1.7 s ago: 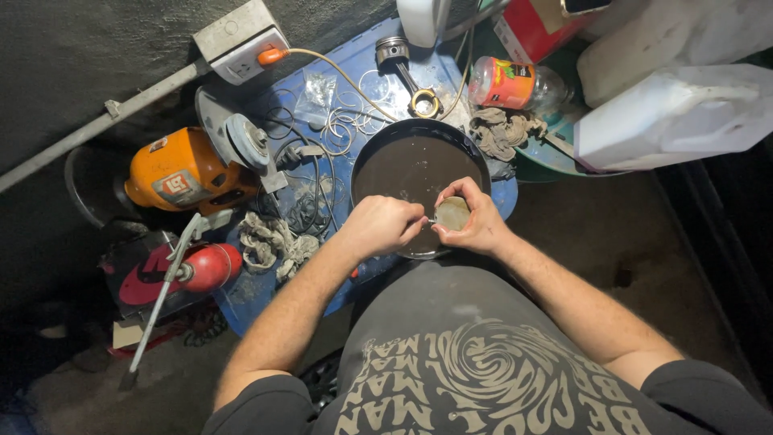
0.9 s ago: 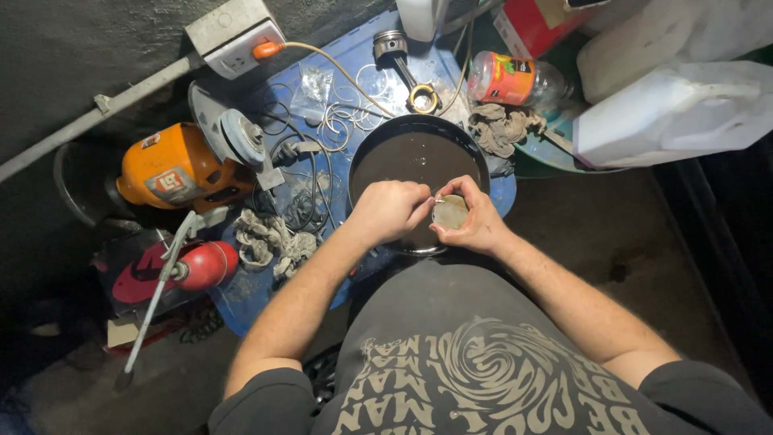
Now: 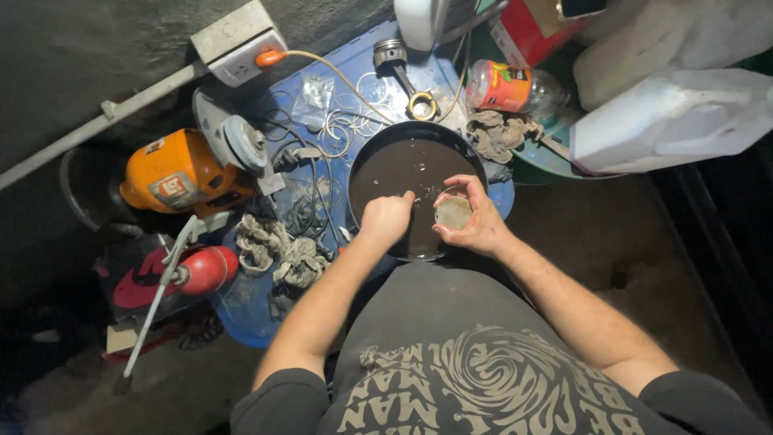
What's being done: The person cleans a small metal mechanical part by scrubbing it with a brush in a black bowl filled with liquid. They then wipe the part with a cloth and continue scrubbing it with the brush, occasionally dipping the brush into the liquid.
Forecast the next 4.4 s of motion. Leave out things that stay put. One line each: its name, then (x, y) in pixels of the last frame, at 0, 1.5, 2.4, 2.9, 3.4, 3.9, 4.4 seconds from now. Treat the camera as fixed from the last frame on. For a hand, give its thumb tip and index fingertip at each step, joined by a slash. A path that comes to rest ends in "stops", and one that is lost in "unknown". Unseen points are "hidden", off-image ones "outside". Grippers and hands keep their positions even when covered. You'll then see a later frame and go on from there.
small red-handled brush: hidden hidden hidden (357, 195) (420, 160) (433, 215) (427, 202)
left hand: (409, 203)/(405, 204) (348, 129)/(349, 131) (334, 151)/(329, 157) (389, 169)/(388, 174) (413, 181)/(408, 176) (427, 192)/(415, 200) (428, 188)/(418, 198)
right hand: (435, 229)/(448, 181) (434, 230)/(442, 193) (435, 228)/(443, 191) (432, 237)/(440, 197) (439, 235)/(452, 194) (435, 232)/(440, 195) (433, 231)/(437, 195)

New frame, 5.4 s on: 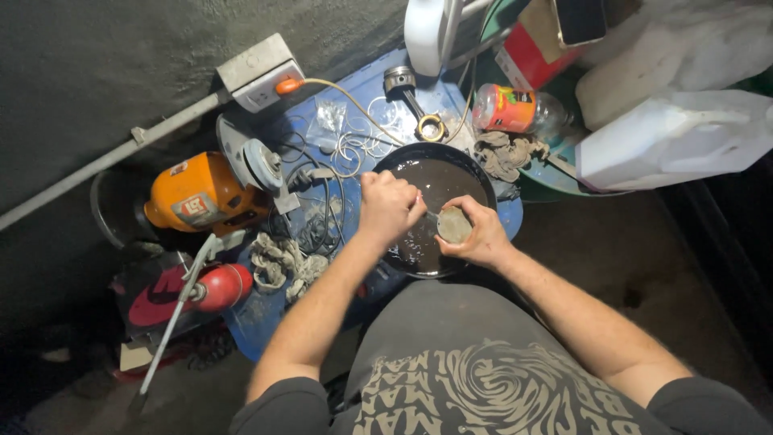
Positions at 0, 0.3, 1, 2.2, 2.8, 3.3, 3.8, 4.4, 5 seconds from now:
small red-handled brush: (428, 215) (406, 194) (424, 213) (437, 222) (433, 214) (444, 225) (439, 216) (450, 218) hidden
left hand: (421, 193)/(411, 204) (410, 187)/(404, 194) (413, 194)/(407, 203) (427, 202)/(418, 211) (421, 197)/(413, 207) (436, 202)/(429, 211) (432, 196)/(424, 205) (445, 192)/(435, 199) (451, 194)/(441, 203)

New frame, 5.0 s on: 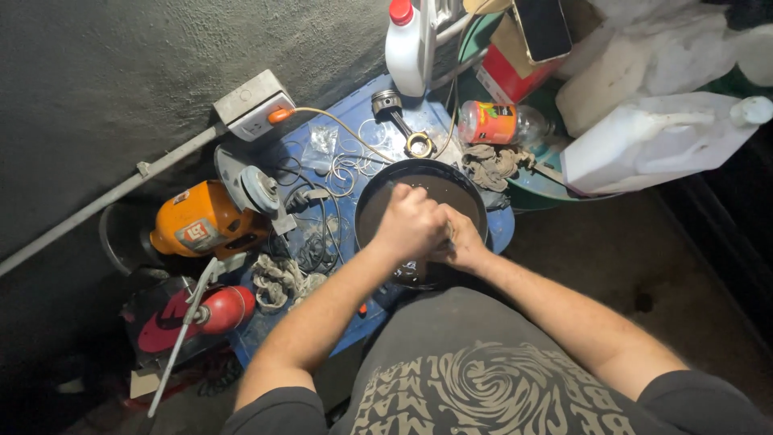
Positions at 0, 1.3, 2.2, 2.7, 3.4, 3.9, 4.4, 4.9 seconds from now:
small red-handled brush: hidden (425, 211) (428, 223) (417, 225) (430, 224) (426, 234) (420, 237) hidden
left hand: (437, 208)/(427, 217) (416, 193)/(408, 202) (416, 199)/(405, 220) (408, 210)/(400, 223) (424, 215)/(414, 226) (419, 236)/(413, 241) (411, 239)/(403, 244) (395, 225)/(384, 220)

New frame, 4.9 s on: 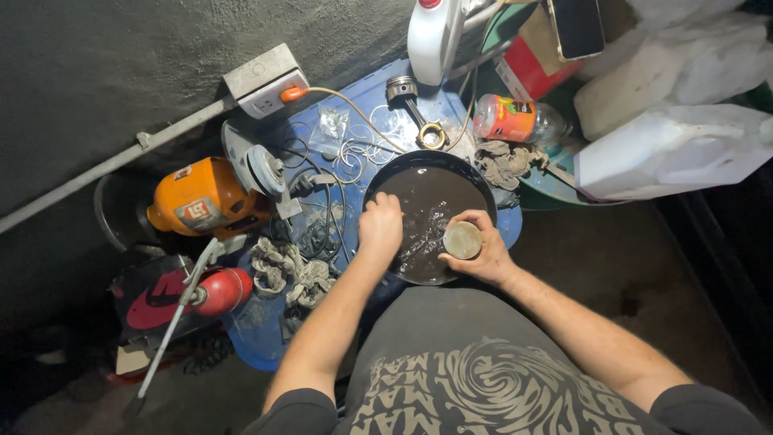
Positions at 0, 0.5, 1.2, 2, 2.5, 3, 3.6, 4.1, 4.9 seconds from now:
thin metal scraping pick: hidden (410, 212) (441, 245) (443, 248) stops
left hand: (403, 218)/(392, 213) (405, 224)/(400, 219) (439, 246)/(425, 250) (437, 248)/(425, 259) (437, 248)/(426, 257) stops

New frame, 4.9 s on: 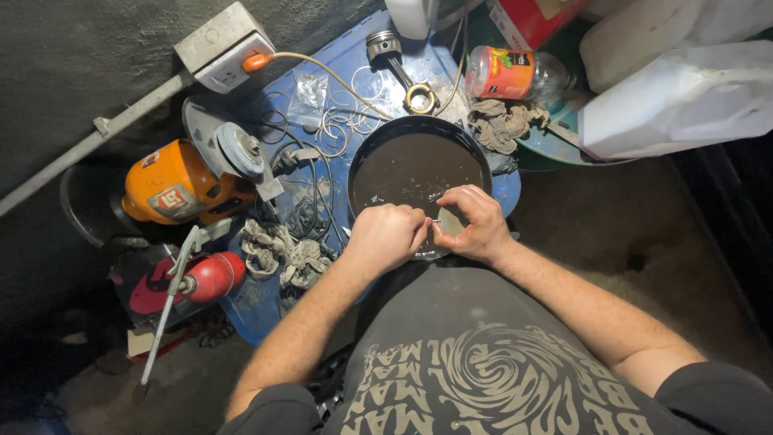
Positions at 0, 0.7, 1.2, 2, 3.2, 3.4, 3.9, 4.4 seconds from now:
thin metal scraping pick: (434, 221) (434, 219) (434, 219) (414, 203) (435, 220) stops
left hand: (425, 224)/(416, 231) (425, 223)/(415, 230) (424, 222)/(414, 228) (406, 207)/(399, 213) (426, 224)/(417, 225) stops
right hand: (430, 222)/(439, 202) (431, 222)/(440, 202) (433, 222)/(441, 202) (453, 203)/(445, 201) (432, 224)/(442, 201) stops

